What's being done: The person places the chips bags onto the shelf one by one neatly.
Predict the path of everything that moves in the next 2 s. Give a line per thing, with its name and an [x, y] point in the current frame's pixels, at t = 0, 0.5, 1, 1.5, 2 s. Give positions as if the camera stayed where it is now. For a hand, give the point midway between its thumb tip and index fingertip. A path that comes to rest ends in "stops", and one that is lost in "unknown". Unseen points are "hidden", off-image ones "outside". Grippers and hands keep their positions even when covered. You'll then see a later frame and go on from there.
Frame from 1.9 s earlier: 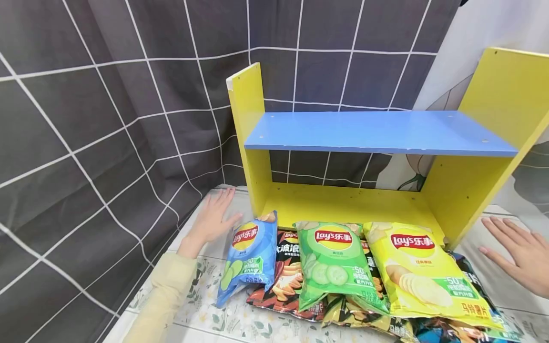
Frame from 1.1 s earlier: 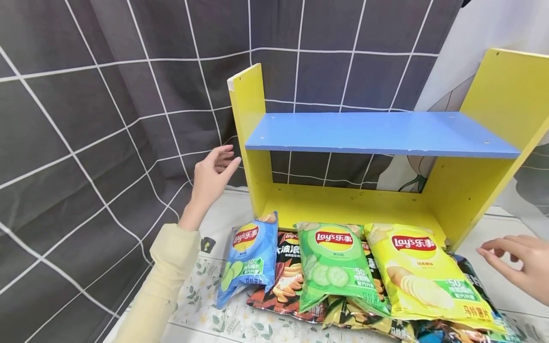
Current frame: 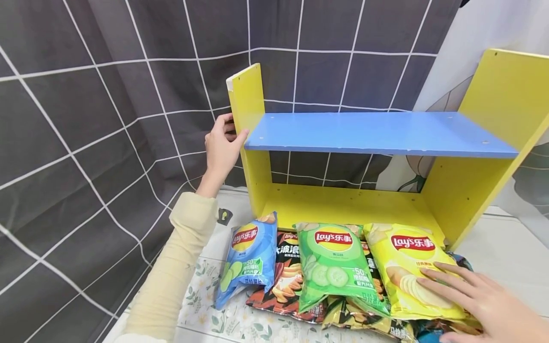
yellow Lay's chips bag: [420, 272] [418, 270] [420, 267] [434, 261] hidden
right hand: [430, 310] [430, 303] [438, 295] [474, 288] unknown

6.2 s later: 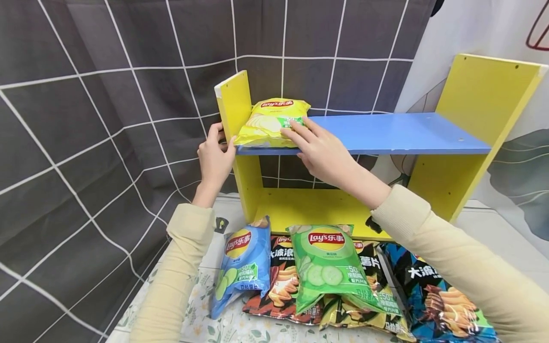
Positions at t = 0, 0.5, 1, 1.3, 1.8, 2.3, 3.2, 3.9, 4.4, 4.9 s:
green Lay's cucumber chips bag: [329, 267] [329, 267] [329, 267] [329, 267] [329, 267] [325, 270] [332, 261] [353, 250] [368, 217] [383, 183]
right hand: [294, 143] [306, 160] [322, 217] [328, 249] [337, 287] [333, 302] [356, 270] [385, 266] unknown

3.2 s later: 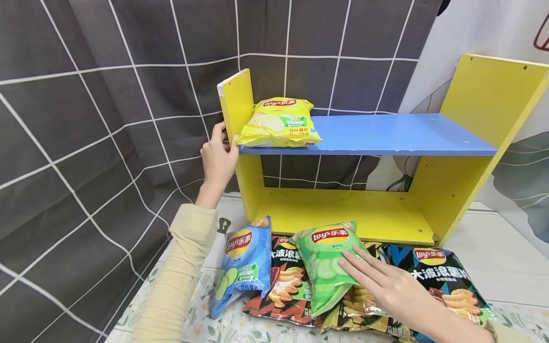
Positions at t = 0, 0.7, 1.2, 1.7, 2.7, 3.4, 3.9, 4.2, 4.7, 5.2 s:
green Lay's cucumber chips bag: [335, 263] [359, 253] [374, 219] [390, 185] [371, 130] [360, 129] [358, 127] [357, 125] [356, 123] hidden
right hand: [360, 273] [392, 269] unknown

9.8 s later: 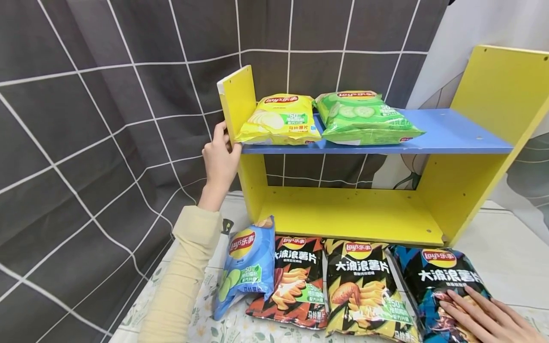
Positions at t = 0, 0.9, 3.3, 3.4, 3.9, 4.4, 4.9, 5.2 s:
black and blue Lay's wavy chips bag: [451, 292] [454, 287] [483, 130] [480, 123] [462, 104] [450, 98] [446, 103] [445, 107]
right hand: [451, 342] [466, 335] [541, 153] [538, 142] [508, 110] [490, 100] [480, 105] [479, 106]

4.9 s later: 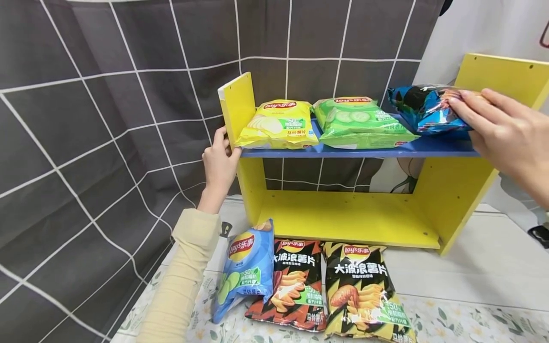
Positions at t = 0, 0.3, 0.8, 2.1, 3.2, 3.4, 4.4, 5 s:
black and blue Lay's wavy chips bag: [437, 109] [437, 112] [440, 113] [447, 118] [452, 119] stops
right hand: [469, 110] [469, 111] [468, 120] [452, 143] [374, 271] [369, 296] [360, 328] [362, 322]

